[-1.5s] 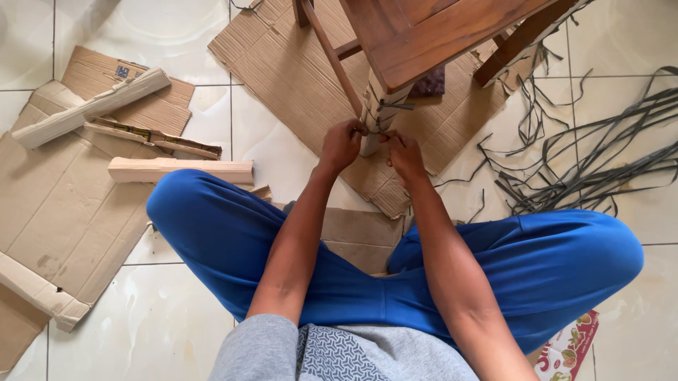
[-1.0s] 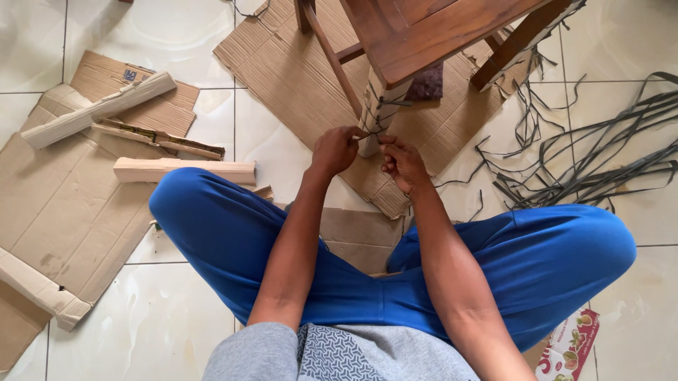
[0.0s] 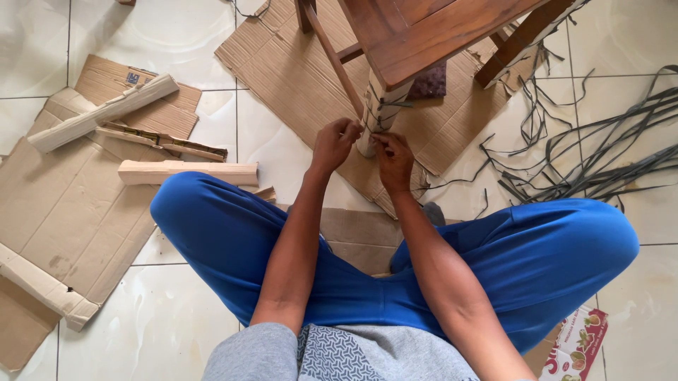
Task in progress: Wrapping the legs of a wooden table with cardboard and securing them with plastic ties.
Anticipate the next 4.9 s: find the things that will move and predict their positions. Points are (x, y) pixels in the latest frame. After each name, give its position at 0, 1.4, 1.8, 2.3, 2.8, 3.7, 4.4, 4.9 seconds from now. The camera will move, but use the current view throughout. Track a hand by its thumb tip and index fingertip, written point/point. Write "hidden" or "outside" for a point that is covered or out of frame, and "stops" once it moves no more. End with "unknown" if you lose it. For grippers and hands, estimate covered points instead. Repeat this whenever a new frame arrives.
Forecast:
left hand: (357, 123)/(361, 131) (368, 140)/(371, 135) (371, 144)/(371, 141) (370, 138)/(370, 132) (372, 139)/(371, 134) (370, 130)/(368, 131) stops
right hand: (374, 143)/(372, 134) (377, 139)/(377, 138) (375, 142)/(376, 137) (373, 143)/(373, 140) (372, 143)/(373, 139) (373, 143)/(374, 145) (377, 151)/(375, 152) (378, 151)/(375, 155)

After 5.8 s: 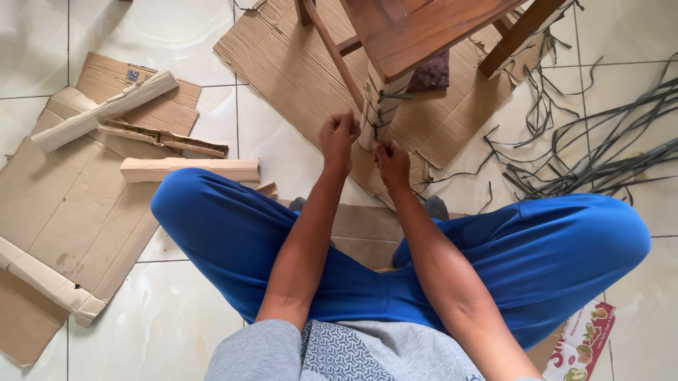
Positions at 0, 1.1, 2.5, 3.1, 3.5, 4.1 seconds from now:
short dark plastic tie: (374, 128) (358, 119) stops
thin dark plastic tie: hidden hidden (472, 153) (458, 159) (410, 156) (385, 172)
left hand: (350, 110)/(350, 119) (358, 163)/(357, 164) (371, 177)/(370, 179) (370, 179)/(369, 182) (374, 176)/(374, 175) (372, 160)/(372, 163)
right hand: (376, 145)/(376, 151) (378, 158)/(378, 159) (456, 163)/(467, 156) (446, 171)/(448, 161) (405, 164)/(405, 154) (392, 163)/(390, 157)

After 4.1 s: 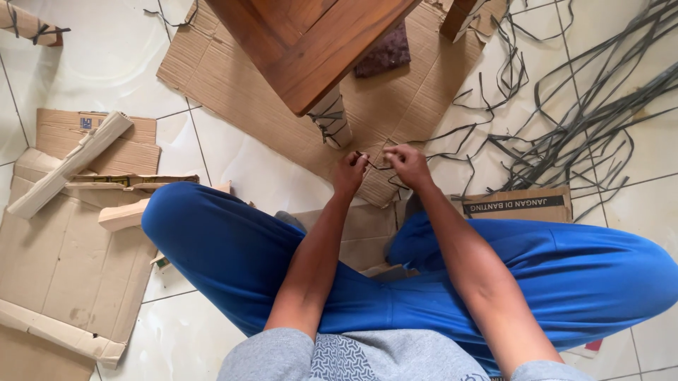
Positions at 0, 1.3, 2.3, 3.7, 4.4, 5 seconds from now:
thin dark plastic tie: (382, 166) (383, 172) (358, 159) (360, 135) (366, 137) (341, 135)
left hand: (367, 157)/(367, 159) (358, 165)/(357, 158) (352, 153)/(354, 161) (335, 137)/(326, 115) (334, 129)/(337, 120) (320, 135)/(322, 135)
right hand: (387, 157)/(384, 150) (413, 154)/(410, 148) (363, 161)/(363, 158) (384, 125)/(385, 127) (385, 124)/(398, 112) (366, 117)/(365, 121)

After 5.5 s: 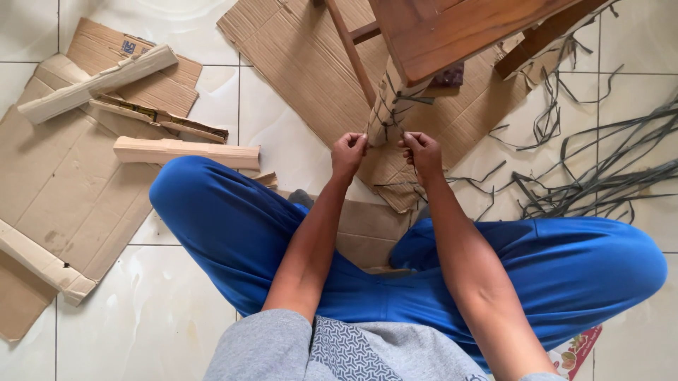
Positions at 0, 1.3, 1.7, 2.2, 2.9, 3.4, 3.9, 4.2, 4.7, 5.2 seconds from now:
left hand: (367, 138)/(366, 138) (381, 144)/(379, 141) (375, 155)/(377, 149) (373, 148)/(376, 142) (377, 145)/(377, 146) (374, 148)/(375, 143) (374, 150)/(374, 151) (376, 143)/(375, 146) (377, 139)/(377, 139) (378, 147)/(379, 139)
right hand: (407, 134)/(405, 134) (382, 146)/(389, 148) (382, 146)/(388, 148) (387, 155)/(385, 150) (375, 154)/(380, 147) (382, 147)/(389, 150) (386, 151)/(382, 147) (383, 148)/(381, 144) stops

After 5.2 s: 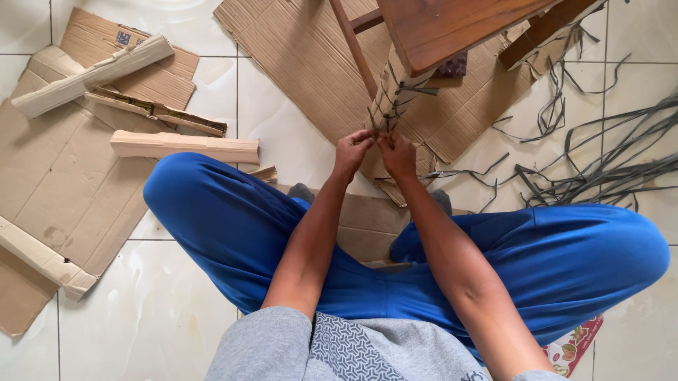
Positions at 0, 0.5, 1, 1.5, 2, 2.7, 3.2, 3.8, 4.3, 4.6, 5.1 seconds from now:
thin dark plastic tie: (377, 131) (373, 136) (373, 130) (373, 128) (377, 129) (375, 139) (377, 138) (377, 145) (372, 144) (373, 137) (374, 133)
left hand: (375, 141)/(376, 132) (368, 143)/(366, 143) (361, 128)/(357, 131) (362, 122)/(358, 123) (360, 134)/(370, 129) (374, 146)/(377, 137) (375, 149)/(375, 140) (373, 156)/(376, 147) (368, 154)/(371, 147) (366, 142)/(368, 141) (370, 133)/(372, 136)
right hand: (378, 140)/(381, 140) (379, 144)/(378, 139) (388, 138)/(386, 135) (388, 141)/(382, 135) (394, 141)/(390, 134) (377, 147)/(375, 148) (384, 138)/(387, 138) (374, 140)/(381, 139) stops

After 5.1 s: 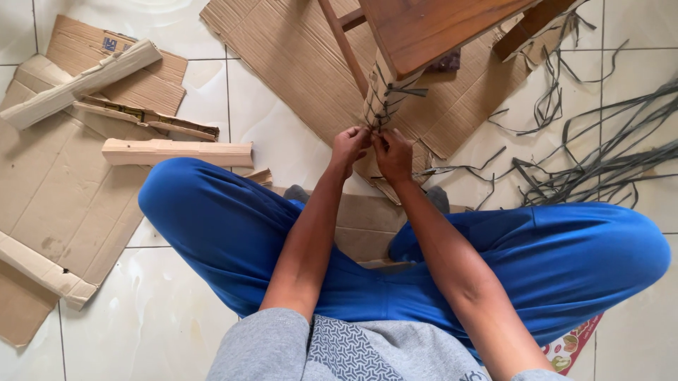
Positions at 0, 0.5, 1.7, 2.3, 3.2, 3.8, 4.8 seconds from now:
left hand: (369, 129)/(371, 132) (371, 129)/(372, 131) (367, 138)/(366, 133) (364, 136)/(363, 135) (364, 135)/(362, 132) (363, 141)/(361, 137) (376, 158)/(374, 153)
right hand: (372, 135)/(375, 138) (374, 134)/(383, 135) (375, 139)/(377, 140) (375, 130)/(378, 134) (381, 123)/(379, 128) (401, 128)/(396, 125) (387, 159)/(388, 158)

